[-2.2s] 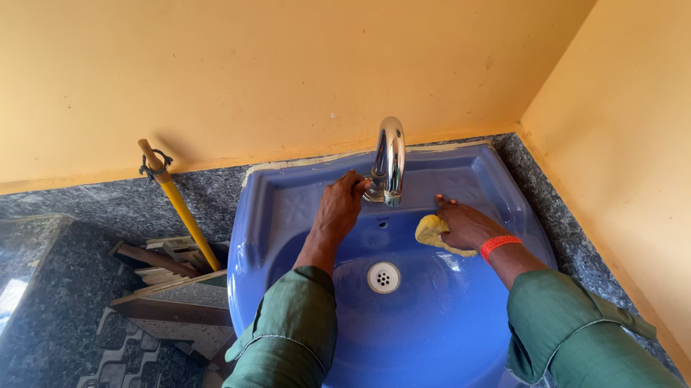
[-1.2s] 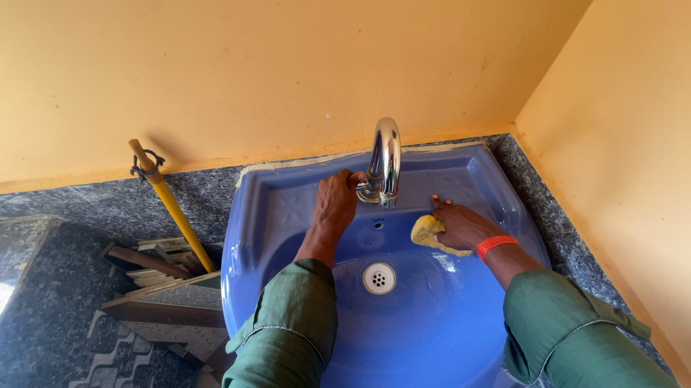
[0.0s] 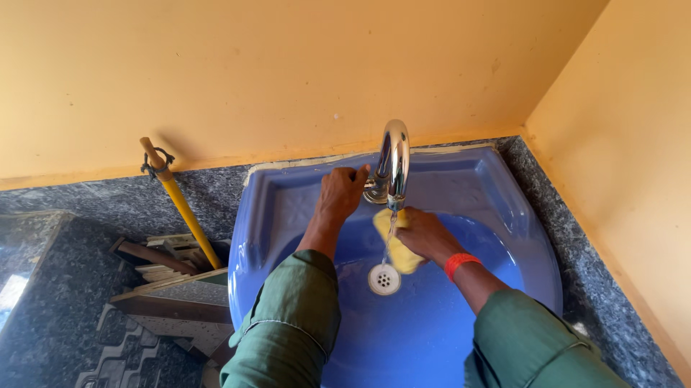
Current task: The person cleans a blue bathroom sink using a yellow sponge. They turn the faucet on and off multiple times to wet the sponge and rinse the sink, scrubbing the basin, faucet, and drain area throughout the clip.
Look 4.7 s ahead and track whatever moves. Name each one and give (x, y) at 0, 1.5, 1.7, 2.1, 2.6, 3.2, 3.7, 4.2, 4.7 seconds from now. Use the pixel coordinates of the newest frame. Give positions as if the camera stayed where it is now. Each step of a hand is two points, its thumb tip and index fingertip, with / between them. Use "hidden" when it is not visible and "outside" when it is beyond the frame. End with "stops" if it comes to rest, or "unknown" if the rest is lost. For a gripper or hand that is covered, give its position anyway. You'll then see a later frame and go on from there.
yellow sponge: (396, 244) (380, 221) (381, 227) (391, 226) (434, 224) (444, 193) (427, 196) (450, 188) (422, 181)
left hand: (368, 166)/(355, 189) (358, 164)/(363, 179) (362, 174)/(363, 176) (363, 177)/(362, 174) (360, 187)/(337, 181) (343, 236)/(331, 189) stops
right hand: (396, 232)/(397, 224) (372, 219)/(375, 228) (376, 223)/(389, 242) (383, 243)/(402, 208) (426, 216)/(427, 217) (463, 196)/(453, 179) (441, 211)/(436, 190) (459, 204)/(463, 183) (439, 215)/(430, 183)

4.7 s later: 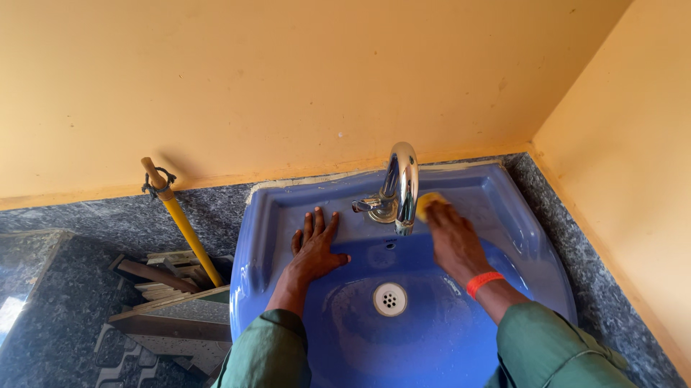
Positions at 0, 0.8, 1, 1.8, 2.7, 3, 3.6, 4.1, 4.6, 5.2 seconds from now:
yellow sponge: (429, 204) (417, 208) (442, 201) (420, 221) (428, 193) (434, 196) (461, 202) (466, 202) (440, 195) (400, 186)
left hand: (349, 264)/(336, 213) (354, 249)/(334, 213) (349, 244)/(332, 212) stops
right hand: (446, 239)/(437, 206) (434, 234)/(421, 201) (445, 228)/(445, 200) (430, 231)/(417, 208) (429, 222)/(430, 192) (440, 224)/(436, 193) (467, 236)/(463, 203) (472, 230)/(468, 199) (413, 227)/(398, 209) (401, 188)/(399, 165)

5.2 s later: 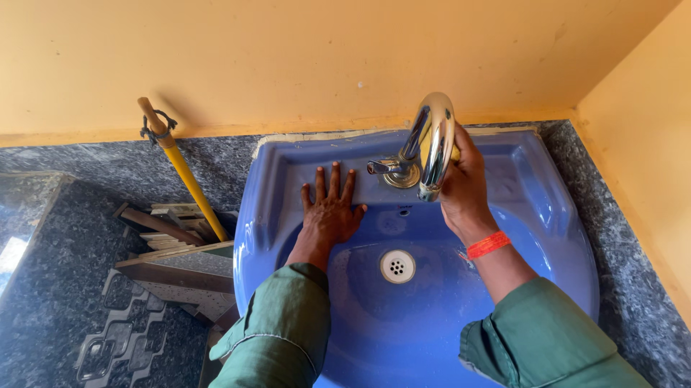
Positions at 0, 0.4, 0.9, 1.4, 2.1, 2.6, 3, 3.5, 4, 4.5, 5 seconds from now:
yellow sponge: (430, 147) (426, 144) (456, 116) (421, 121) (424, 120) (451, 184) (449, 185) (382, 194) (348, 164) (320, 169) (326, 175)
left hand: (366, 204)/(351, 170) (366, 205)/(351, 170) (365, 205)/(350, 170) (364, 207)/(351, 171) (363, 203)/(350, 168) (363, 205)/(349, 168) (363, 205)/(349, 169) (364, 206)/(351, 169) (339, 193)/(329, 163) (310, 190)/(311, 167) (349, 202)/(334, 163)
right hand: (431, 149)/(432, 122) (428, 149)/(418, 127) (458, 151)/(453, 100) (413, 134)/(408, 122) (431, 145)/(434, 112) (442, 187)/(448, 171) (434, 226)/(434, 186) (394, 223)/(385, 192) (363, 198)/(353, 167) (331, 208)/(317, 179) (360, 227)/(358, 186)

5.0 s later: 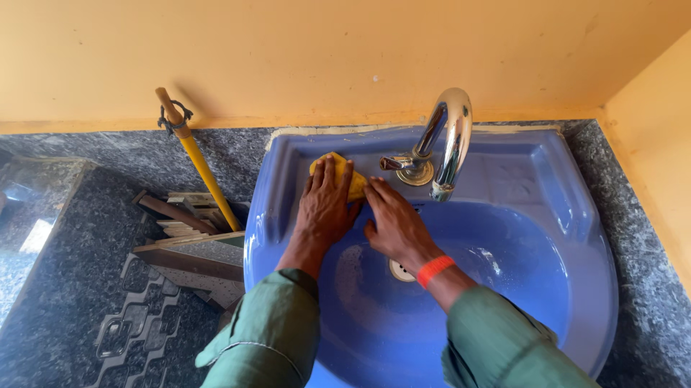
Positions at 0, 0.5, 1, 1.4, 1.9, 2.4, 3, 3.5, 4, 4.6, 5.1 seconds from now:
yellow sponge: (339, 172) (330, 171) (331, 178) (337, 193) (352, 215) (374, 329) (372, 347) (412, 274) (370, 278) (342, 297) (388, 296)
left hand: (361, 200)/(347, 160) (351, 189)/(335, 165) (353, 199)/(337, 175) (352, 218)/(343, 188) (348, 240)/(359, 213) (369, 328)/(371, 319) (366, 318)/(372, 310) (387, 201)/(376, 198) (364, 233)/(359, 231) (352, 253)/(350, 247) (354, 299)/(363, 274)
right hand: (372, 226)/(371, 185) (490, 218)/(500, 175) (487, 208)/(491, 184) (489, 208)/(491, 184) (490, 209)/(492, 186) (492, 212)/(491, 187) (375, 361)/(371, 326) (422, 316)/(413, 283) (394, 309)/(365, 288) (366, 297)/(349, 283) (424, 318)/(403, 316)

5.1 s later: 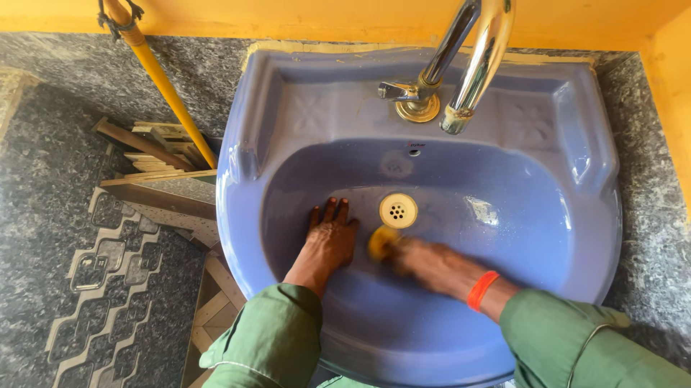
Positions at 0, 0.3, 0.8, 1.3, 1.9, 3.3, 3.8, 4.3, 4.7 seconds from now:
yellow sponge: (382, 242) (398, 207) (460, 199) (438, 198) (464, 202) (498, 284) (518, 203) (551, 180) (550, 131)
left hand: (346, 245)/(356, 220) (361, 274)/(365, 215) (358, 261)/(363, 214) (360, 259)/(365, 214) (361, 259)/(364, 214) (360, 252)/(367, 213) (364, 274)/(367, 210) (378, 256)/(370, 216) (477, 148)/(507, 116)
right hand: (419, 266)/(397, 264) (416, 239)/(392, 223) (466, 232)/(453, 214) (428, 227)/(423, 205) (466, 237)/(448, 219) (534, 283)/(504, 281) (547, 229)/(525, 223) (565, 218)/(556, 183) (536, 169)/(545, 127)

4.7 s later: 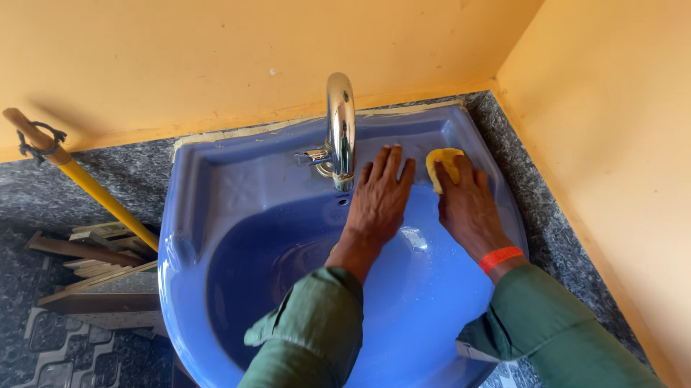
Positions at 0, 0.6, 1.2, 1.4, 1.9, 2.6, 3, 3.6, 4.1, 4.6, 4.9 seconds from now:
yellow sponge: (444, 166) (442, 146) (471, 132) (469, 128) (458, 130) (453, 137) (454, 136) (457, 166) (463, 160) (462, 244) (476, 301)
left hand: (391, 192)/(406, 162) (379, 176)/(383, 156) (378, 178)/(382, 157) (386, 166)/(373, 158) (381, 178)/(383, 159) (379, 180)/(382, 160) (381, 173)/(382, 158) (382, 157)/(381, 154) (382, 164)/(369, 157) (377, 185)/(382, 162) (369, 180)/(378, 158)
right hand: (444, 199)/(439, 164) (448, 172)/(439, 148) (475, 173)/(465, 140) (477, 165)/(464, 134) (471, 165)/(455, 140) (480, 158)/(453, 145) (482, 149)/(458, 143) (487, 189)/(460, 175) (483, 186)/(466, 167) (485, 266)/(467, 247) (508, 321)/(475, 303)

